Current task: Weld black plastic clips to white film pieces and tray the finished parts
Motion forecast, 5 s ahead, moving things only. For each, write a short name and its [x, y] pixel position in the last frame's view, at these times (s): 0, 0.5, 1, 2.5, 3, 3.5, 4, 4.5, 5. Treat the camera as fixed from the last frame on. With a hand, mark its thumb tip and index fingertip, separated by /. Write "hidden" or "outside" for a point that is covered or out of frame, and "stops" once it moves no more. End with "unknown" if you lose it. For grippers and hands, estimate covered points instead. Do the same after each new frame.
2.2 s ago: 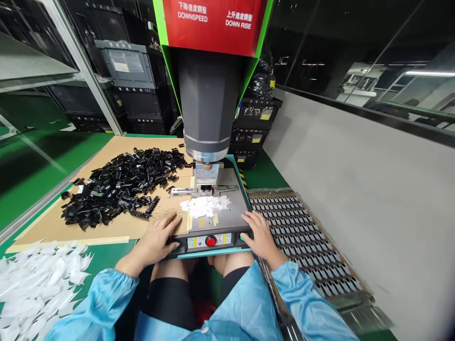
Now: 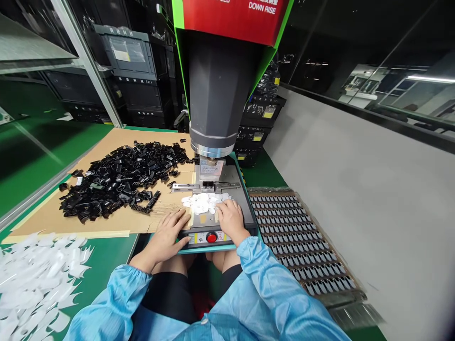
black plastic clip with white film: [205, 186] [205, 186] [205, 186] [209, 231] [205, 233] [212, 249] [288, 289] [300, 297] [296, 294]
black plastic clip with white film: [211, 186] [211, 186] [211, 186] [216, 229] [219, 233] [220, 250] [295, 294] [306, 297] hidden
left hand: [187, 235]/[191, 215] [187, 235]/[191, 215] [193, 216]/[194, 204] [212, 238]/[209, 230] [203, 232]/[207, 226] [214, 249]/[211, 243] [228, 277]/[223, 272] [224, 268]/[219, 265] [224, 269]/[218, 266]
right hand: [220, 211]/[216, 207] [213, 208]/[216, 207] [222, 197]/[221, 191] [215, 234]/[217, 225] [221, 233]/[219, 223] [215, 257]/[220, 242] [287, 294]/[289, 288] [301, 297]/[304, 295] [297, 299]/[296, 288]

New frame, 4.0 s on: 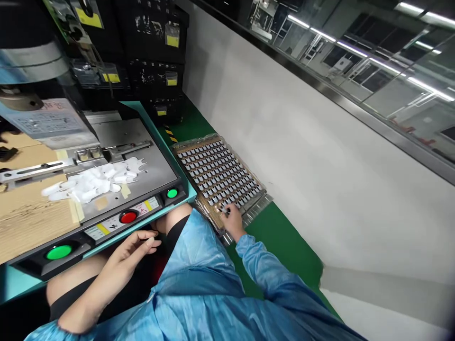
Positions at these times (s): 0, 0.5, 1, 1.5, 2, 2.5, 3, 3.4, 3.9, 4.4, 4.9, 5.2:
black plastic clip with white film: [224, 210] [234, 210] [231, 210] hidden hidden hidden hidden hidden hidden hidden hidden hidden
black plastic clip with white film: [228, 211] [237, 208] hidden hidden hidden hidden hidden hidden hidden hidden hidden hidden
black plastic clip with white film: hidden hidden hidden hidden hidden hidden hidden hidden hidden outside outside [7, 203]
black plastic clip with white film: hidden hidden hidden hidden hidden hidden hidden hidden hidden hidden outside [76, 176]
small heap of white film pieces: [96, 181] [96, 181] [96, 181] [96, 181] [101, 171] [103, 168] [97, 171] [81, 171] stops
left hand: [154, 240]/[156, 236] [147, 235]/[148, 232] [147, 236]/[148, 234] [138, 227]/[141, 224] [109, 188]/[108, 177] [107, 182]/[110, 175] [75, 160]/[80, 157] [91, 156]/[91, 151] [87, 165]/[83, 154] outside outside [15, 205]/[20, 205]
right hand: [223, 214]/[224, 210] [234, 210]/[236, 207] [231, 213]/[230, 206] [217, 197]/[217, 191] [134, 178]/[125, 169] [140, 171]/[129, 162] [132, 171]/[125, 172] [113, 149]/[103, 147] [112, 157]/[91, 146] [5, 180]/outside outside [86, 178]/[79, 175]

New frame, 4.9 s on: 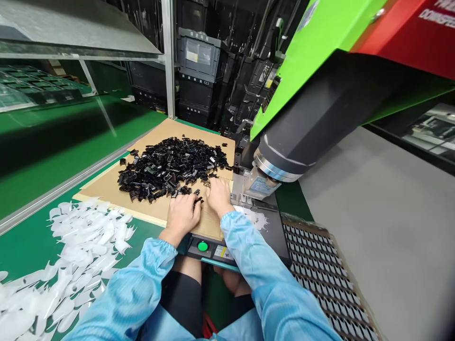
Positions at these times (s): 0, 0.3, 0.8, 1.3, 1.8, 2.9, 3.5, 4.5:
black plastic clip with white film: [198, 200] [209, 212] [217, 211] [244, 201] stops
black plastic clip with white film: [208, 184] [242, 221] [271, 238] [249, 203] stops
left hand: [200, 203]/[198, 203] [211, 215]/[209, 215] [220, 215]/[220, 211] [246, 207]/[246, 201] [228, 228]/[232, 212] [223, 229]/[222, 214] stops
right hand: [209, 189]/[209, 184] [243, 224]/[241, 219] [276, 241]/[269, 233] [251, 208]/[250, 202] [275, 245]/[274, 230] [258, 221]/[254, 214] [254, 221]/[256, 219] [261, 228]/[258, 225]

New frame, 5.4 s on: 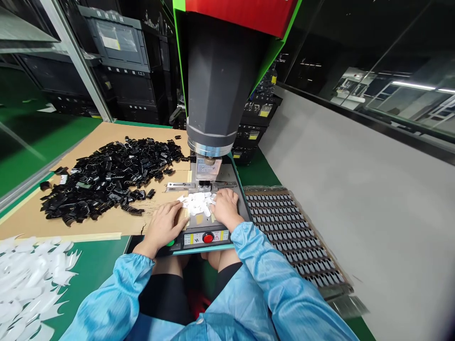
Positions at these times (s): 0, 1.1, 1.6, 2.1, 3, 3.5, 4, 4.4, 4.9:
left hand: [187, 218]/[184, 205] [202, 212]/[201, 198] [197, 208]/[195, 201] [197, 209]/[195, 203] [199, 210]/[195, 205] [203, 215]/[199, 203] stops
right hand: [212, 205]/[214, 199] [208, 205]/[203, 195] [207, 203]/[206, 197] [203, 205]/[198, 199] [207, 205]/[204, 198] [208, 206]/[206, 200] stops

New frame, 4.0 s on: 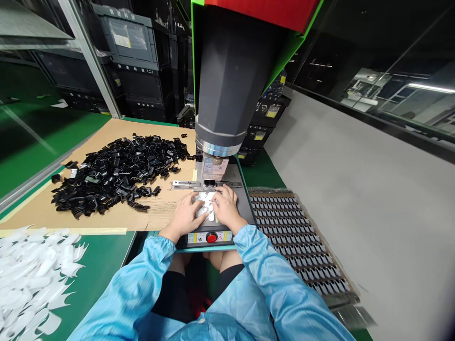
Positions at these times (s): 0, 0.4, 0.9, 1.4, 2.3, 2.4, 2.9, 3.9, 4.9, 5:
black plastic clip with white film: [207, 183] [207, 183] [207, 183] [207, 183] [207, 183] [207, 184] [207, 188] [207, 233] [209, 236] [209, 237]
black plastic clip with white film: [213, 183] [213, 183] [213, 183] [213, 183] [214, 184] [215, 184] [220, 188] [224, 231] [224, 238] [224, 239]
left hand: [206, 213]/[204, 204] [206, 214]/[204, 204] [206, 213]/[205, 203] [209, 217]/[202, 194] [208, 191]/[205, 181] [208, 188]/[207, 180] [209, 191]/[207, 186] [208, 234]/[207, 228] stops
right hand: [215, 203]/[212, 201] [214, 205]/[212, 201] [209, 204]/[210, 201] [224, 204]/[222, 194] [216, 190]/[218, 182] [214, 188]/[216, 181] [218, 191]/[218, 185] [226, 232]/[224, 221] [224, 237]/[224, 229] [223, 239]/[224, 230]

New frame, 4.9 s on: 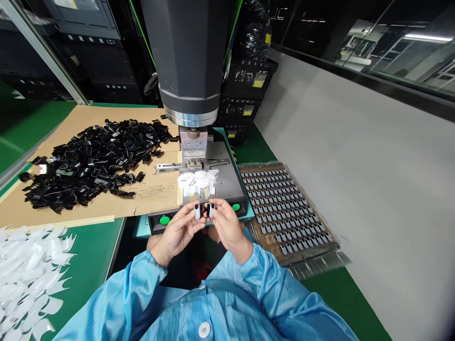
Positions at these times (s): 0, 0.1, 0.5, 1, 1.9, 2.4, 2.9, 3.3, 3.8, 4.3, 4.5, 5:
black plastic clip with white film: [198, 210] [198, 211] [205, 222] [267, 246] [272, 243] [267, 242] hidden hidden hidden hidden hidden hidden
black plastic clip with white film: [211, 209] [211, 210] [213, 222] [272, 247] [277, 243] hidden hidden hidden hidden hidden hidden hidden
left hand: [195, 211]/[198, 203] [196, 212]/[198, 204] [204, 222]/[202, 216] [219, 246]/[217, 243] [217, 243]/[215, 242] [216, 242]/[216, 242] [206, 219]/[204, 217] [188, 197]/[185, 193] [188, 190]/[184, 188] stops
right hand: [211, 209]/[211, 202] [210, 210]/[212, 203] [209, 227]/[213, 217] [265, 248]/[265, 242] [276, 250]/[274, 240] [266, 244]/[266, 237] [250, 213]/[249, 208] [208, 193]/[213, 188] [207, 190]/[205, 185] [191, 191]/[188, 186] [191, 189]/[190, 185] [195, 188]/[194, 187]

